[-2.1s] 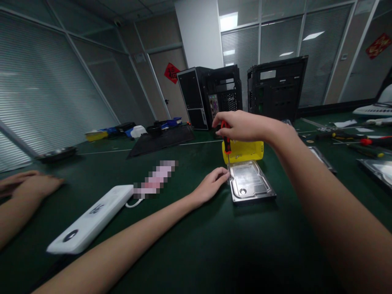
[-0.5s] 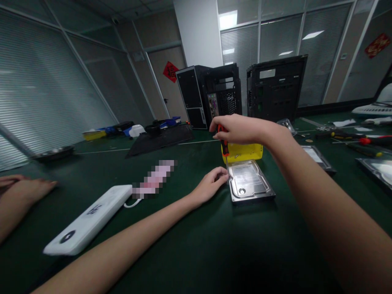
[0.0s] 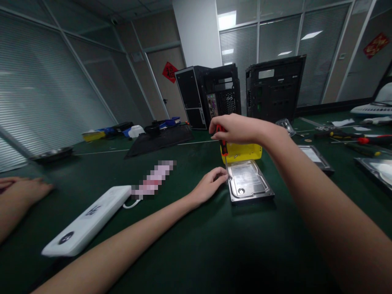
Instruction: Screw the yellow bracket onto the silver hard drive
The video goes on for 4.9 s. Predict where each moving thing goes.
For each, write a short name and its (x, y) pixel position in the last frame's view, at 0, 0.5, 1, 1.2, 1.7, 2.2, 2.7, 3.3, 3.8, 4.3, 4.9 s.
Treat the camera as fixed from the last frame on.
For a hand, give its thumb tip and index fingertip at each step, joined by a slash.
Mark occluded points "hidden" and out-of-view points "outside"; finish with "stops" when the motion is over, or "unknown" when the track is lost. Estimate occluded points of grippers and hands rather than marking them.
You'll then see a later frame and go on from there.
orange and black screwdriver: (224, 149) (223, 149) (222, 150) (222, 150) (223, 150) (223, 150) (222, 150) (222, 151) (230, 138) (229, 146) (262, 164)
left hand: (228, 175)/(231, 178) (228, 176)/(231, 178) (227, 178)/(230, 178) (228, 178)/(230, 179) (230, 179)/(230, 178) (231, 178)/(232, 178) (230, 176)/(232, 178) (231, 178)/(231, 178) (227, 179)/(227, 173) (225, 181)/(225, 181) (223, 175)/(223, 175)
right hand: (217, 139)/(211, 135) (216, 139)/(211, 135) (214, 140)/(209, 135) (215, 140)/(210, 135) (215, 140)/(210, 135) (215, 140)/(209, 135) (213, 141)/(208, 135) (213, 142)/(218, 140) (222, 125)/(225, 124) (218, 135)/(220, 123) (255, 145)/(255, 151)

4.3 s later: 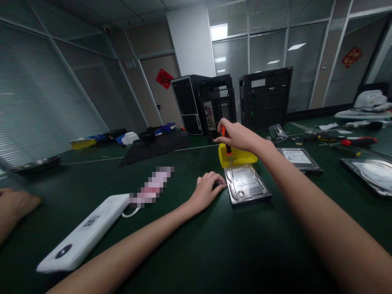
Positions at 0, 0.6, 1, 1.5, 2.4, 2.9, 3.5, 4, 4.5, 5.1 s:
orange and black screwdriver: (228, 150) (259, 166) (246, 163) (245, 151) (243, 147) (241, 148) (238, 150) stops
left hand: (225, 184)/(225, 185) (224, 178)/(223, 178) (225, 177)/(224, 177) (223, 175)/(224, 176) (226, 179)/(225, 174) (228, 180)/(228, 175) (228, 180)/(227, 174) (229, 180)/(228, 176) (229, 180)/(229, 173) (227, 179)/(227, 170)
right hand: (218, 141)/(219, 129) (252, 149)/(253, 155) (248, 144)/(240, 148) (246, 145)/(248, 147) (241, 149)/(253, 130) (239, 150)/(251, 130) (236, 153)/(247, 130) stops

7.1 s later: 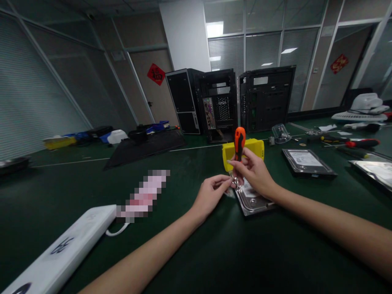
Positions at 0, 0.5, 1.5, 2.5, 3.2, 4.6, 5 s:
right hand: (232, 165)/(233, 162) (236, 161)/(228, 158) (240, 158)/(231, 153) (238, 159)/(231, 151) (237, 161)/(228, 152) stops

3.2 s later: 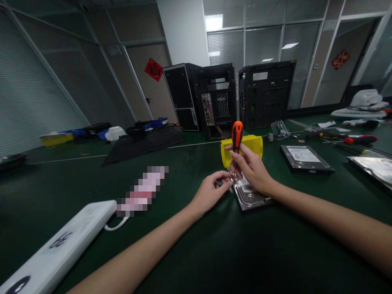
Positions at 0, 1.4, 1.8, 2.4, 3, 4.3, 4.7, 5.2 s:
orange and black screwdriver: (236, 148) (235, 148) (236, 148) (235, 149) (235, 148) (235, 150) (278, 132) (333, 165)
left hand: (233, 181)/(235, 178) (233, 182)/(236, 178) (233, 182)/(236, 179) (234, 184)/(235, 182) (235, 185)/(235, 183) (236, 185)/(236, 183) (236, 181)/(237, 183) (301, 199)/(294, 196)
right hand: (234, 157)/(226, 148) (233, 158)/(225, 149) (233, 158)/(226, 149) (233, 157)/(226, 149) (233, 157)/(225, 148) (230, 162)/(229, 160) (273, 139)/(266, 139) (333, 172)/(322, 154)

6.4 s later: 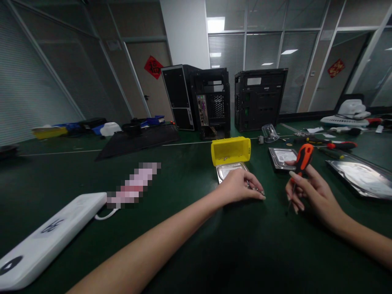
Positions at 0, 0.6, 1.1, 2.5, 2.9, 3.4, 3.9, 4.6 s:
orange and black screwdriver: (299, 170) (300, 169) (287, 148) (275, 155) (267, 152) (268, 154) stops
left hand: (266, 198)/(265, 193) (269, 193)/(268, 193) (269, 197)/(269, 194) (268, 203)/(264, 190) (268, 189)/(265, 188) (271, 196)/(267, 191) (272, 196)/(266, 193) (270, 200)/(268, 192)
right hand: (294, 178)/(286, 167) (296, 176)/(289, 165) (281, 157)/(276, 143) (263, 170)/(267, 164) (254, 164)/(259, 170) (271, 146)/(261, 130) (273, 150)/(262, 131) (273, 150)/(267, 132)

